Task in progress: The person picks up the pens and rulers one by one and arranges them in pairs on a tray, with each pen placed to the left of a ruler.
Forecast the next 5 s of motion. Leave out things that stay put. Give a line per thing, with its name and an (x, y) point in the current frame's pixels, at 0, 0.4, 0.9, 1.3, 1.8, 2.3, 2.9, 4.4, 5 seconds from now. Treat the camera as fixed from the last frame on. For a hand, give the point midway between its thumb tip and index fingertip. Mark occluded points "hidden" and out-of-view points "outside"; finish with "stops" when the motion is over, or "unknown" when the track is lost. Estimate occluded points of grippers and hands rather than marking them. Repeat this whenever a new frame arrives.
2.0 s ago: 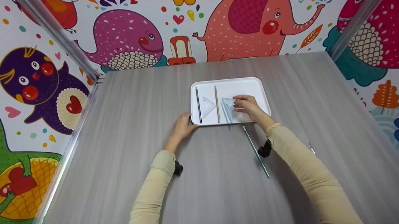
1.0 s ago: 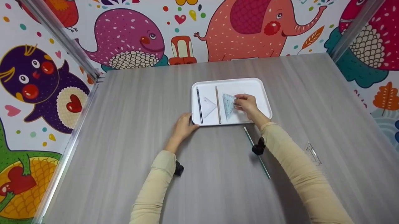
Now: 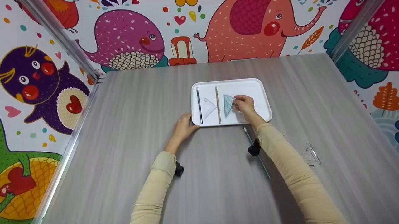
right hand: (234, 102) (233, 102) (232, 103) (234, 104) (239, 103) (243, 102) (237, 115) (251, 151) (256, 154)

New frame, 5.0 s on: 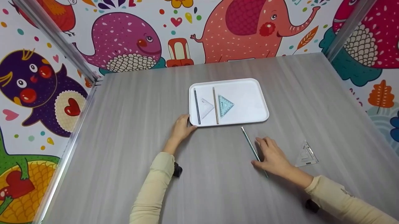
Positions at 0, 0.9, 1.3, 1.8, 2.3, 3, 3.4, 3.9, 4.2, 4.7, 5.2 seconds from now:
green pencil: (254, 152) (254, 153) (252, 155) (255, 156) (252, 158) (251, 155) (251, 151) (249, 141) (248, 139) (246, 133) (245, 127)
right hand: (254, 153) (254, 162) (256, 161) (257, 163) (254, 167) (252, 165) (252, 160) (249, 151) (248, 147) (248, 141) (247, 135)

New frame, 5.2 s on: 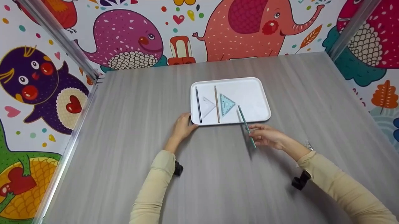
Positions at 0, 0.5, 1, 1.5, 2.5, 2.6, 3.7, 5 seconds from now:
green pencil: (247, 126) (248, 122) (247, 118) (246, 117) (241, 114) (241, 113) (241, 106) (239, 102)
right hand: (248, 134) (249, 131) (248, 128) (247, 128) (242, 123) (242, 123) (242, 116) (239, 109)

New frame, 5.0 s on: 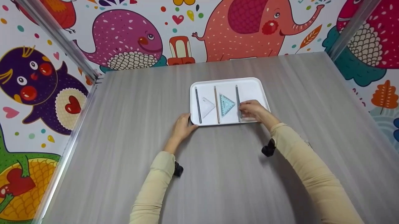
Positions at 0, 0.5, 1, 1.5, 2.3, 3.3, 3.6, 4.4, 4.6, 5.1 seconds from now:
right hand: (239, 110) (240, 109) (240, 110) (240, 110) (240, 110) (246, 109) (247, 110) (254, 113) (255, 115) (260, 120)

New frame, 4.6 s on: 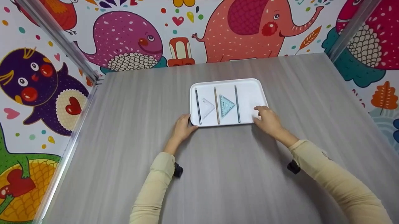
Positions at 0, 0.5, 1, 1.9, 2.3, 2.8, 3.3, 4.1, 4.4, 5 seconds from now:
right hand: (255, 116) (260, 121) (263, 129) (273, 142) (278, 145) (289, 148) (296, 148) (303, 154) (304, 155) (301, 156)

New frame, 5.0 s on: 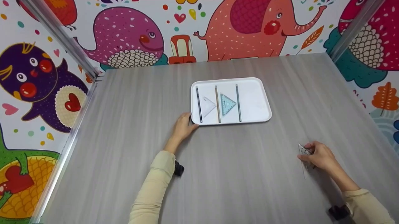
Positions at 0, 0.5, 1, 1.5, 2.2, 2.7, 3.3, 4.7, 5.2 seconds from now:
clear triangle ruler: (305, 157) (304, 162) (301, 162) (293, 153) (281, 145) (277, 141) (274, 138) (266, 121) (263, 114)
right hand: (302, 156) (301, 157) (299, 155) (291, 144) (281, 135) (277, 132) (273, 128) (267, 114) (262, 108)

